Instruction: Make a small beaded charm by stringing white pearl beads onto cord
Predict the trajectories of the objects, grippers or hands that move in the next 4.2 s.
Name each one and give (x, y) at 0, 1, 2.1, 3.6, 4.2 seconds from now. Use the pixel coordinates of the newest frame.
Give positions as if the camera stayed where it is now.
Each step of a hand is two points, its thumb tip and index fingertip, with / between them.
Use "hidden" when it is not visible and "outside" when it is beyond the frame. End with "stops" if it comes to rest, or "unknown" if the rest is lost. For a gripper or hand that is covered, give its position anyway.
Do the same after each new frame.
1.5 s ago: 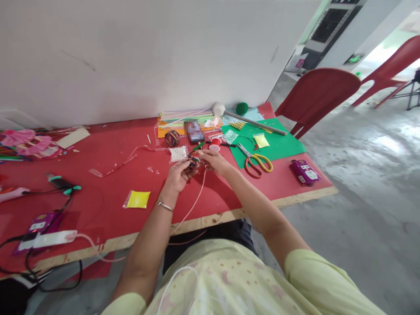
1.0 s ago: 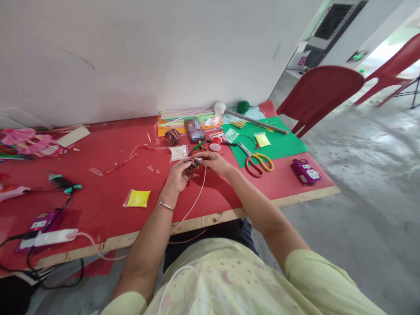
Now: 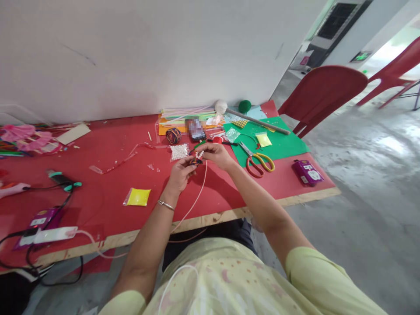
right hand: (201, 155)/(197, 151) (203, 159)/(201, 146) stops

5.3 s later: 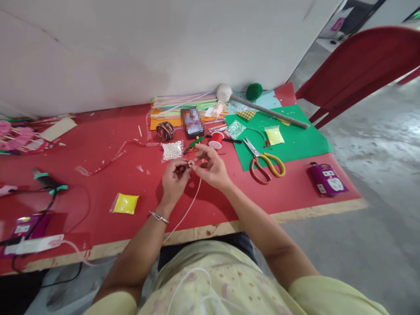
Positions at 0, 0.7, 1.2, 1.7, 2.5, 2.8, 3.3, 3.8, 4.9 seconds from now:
dark multicolored braided cord: (181, 169) (180, 167) (181, 168) (183, 166) (184, 167) (186, 169) (186, 170) (191, 173) (195, 175)
white pearl bead ring: (191, 164) (192, 164) (207, 157) (211, 186) (211, 186) (211, 186) (211, 186) (211, 186) (192, 179)
left hand: (189, 169)/(187, 165) (187, 169)/(184, 163) (179, 163)/(176, 161) (181, 164)/(180, 160) (188, 171)/(185, 164) (191, 174)/(187, 166) (192, 173)/(189, 168) (197, 178)/(194, 169) (192, 171)/(188, 178)
right hand: (195, 166)/(196, 146) (193, 167)/(189, 160) (208, 159)/(203, 157) (206, 172)/(202, 169) (214, 180)/(209, 180) (211, 171)/(209, 170) (207, 164)/(209, 164) (211, 175)/(211, 178) (216, 162)/(215, 163)

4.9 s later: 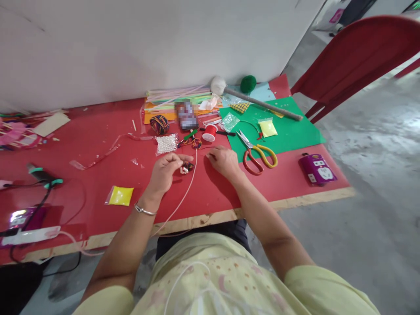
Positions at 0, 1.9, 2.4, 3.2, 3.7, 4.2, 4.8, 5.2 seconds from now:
dark multicolored braided cord: (187, 165) (172, 156) (172, 128) (155, 126) (176, 153) (177, 154) stops
white pearl bead ring: (184, 170) (165, 160) hidden hidden hidden hidden hidden hidden
green-handled craft tool: (190, 135) (189, 129) (179, 122) (198, 138) (212, 150) (209, 162) (203, 164) (204, 162)
left hand: (183, 161)/(180, 168) (178, 159)/(178, 151) (176, 133)/(175, 124) (156, 119)/(153, 120) (180, 156)/(180, 152) unknown
right hand: (210, 154)/(209, 155) (189, 119)/(192, 124) (184, 123)/(190, 123) (194, 123)/(205, 128) (204, 147)/(202, 147) (196, 158)/(193, 161) (190, 163)/(187, 162) (192, 162)/(189, 158)

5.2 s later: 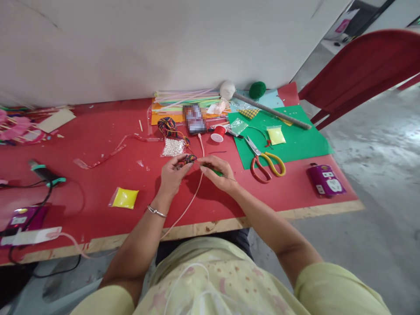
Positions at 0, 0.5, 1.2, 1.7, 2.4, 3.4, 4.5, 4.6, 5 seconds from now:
left hand: (192, 164)/(187, 155) (181, 157)/(178, 165) (185, 158)/(188, 161) (190, 159)/(192, 160) (189, 161)/(193, 159) (192, 166)/(191, 156) stops
right hand: (202, 169)/(199, 164) (216, 157)/(205, 170) (212, 169)/(204, 162) (210, 162)/(201, 166) (202, 168)/(198, 167) (204, 171)/(197, 169) (204, 168)/(199, 168) (205, 167)/(199, 167) (204, 169)/(200, 165)

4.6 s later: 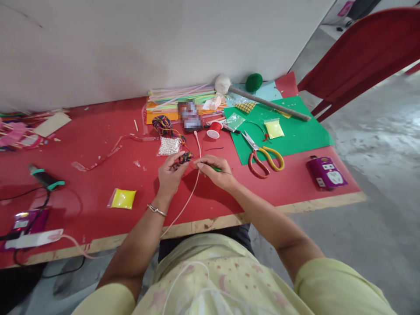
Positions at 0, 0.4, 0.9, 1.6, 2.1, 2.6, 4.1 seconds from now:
dark multicolored braided cord: (184, 159) (185, 160) (186, 160) (186, 163) (189, 163) (190, 165) (186, 159)
green-handled craft tool: (214, 168) (213, 168) (215, 166) (210, 171) (213, 166) (214, 166) (197, 159)
left hand: (189, 163)/(184, 152) (188, 164)/(186, 154) (187, 163)/(187, 154) (186, 165)/(187, 155) (190, 166)/(190, 156) (189, 166)/(192, 159) (186, 160)/(184, 153)
right hand: (199, 164)/(194, 165) (199, 166)/(195, 163) (201, 165)/(195, 162) (200, 171)/(192, 170) (201, 169)/(194, 167) (203, 169)/(195, 168) (208, 163)/(196, 158)

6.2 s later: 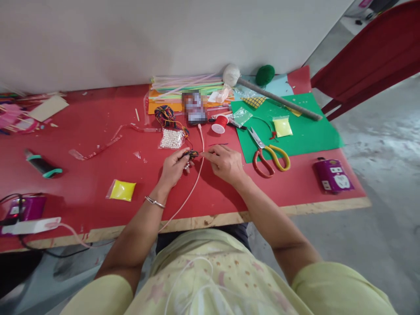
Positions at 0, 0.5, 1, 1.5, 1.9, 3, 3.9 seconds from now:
left hand: (190, 156)/(189, 148) (191, 156)/(190, 148) (192, 156)/(191, 149) (193, 158)/(193, 153) (193, 158)/(195, 155) (192, 157)/(194, 155) (191, 155)/(192, 151)

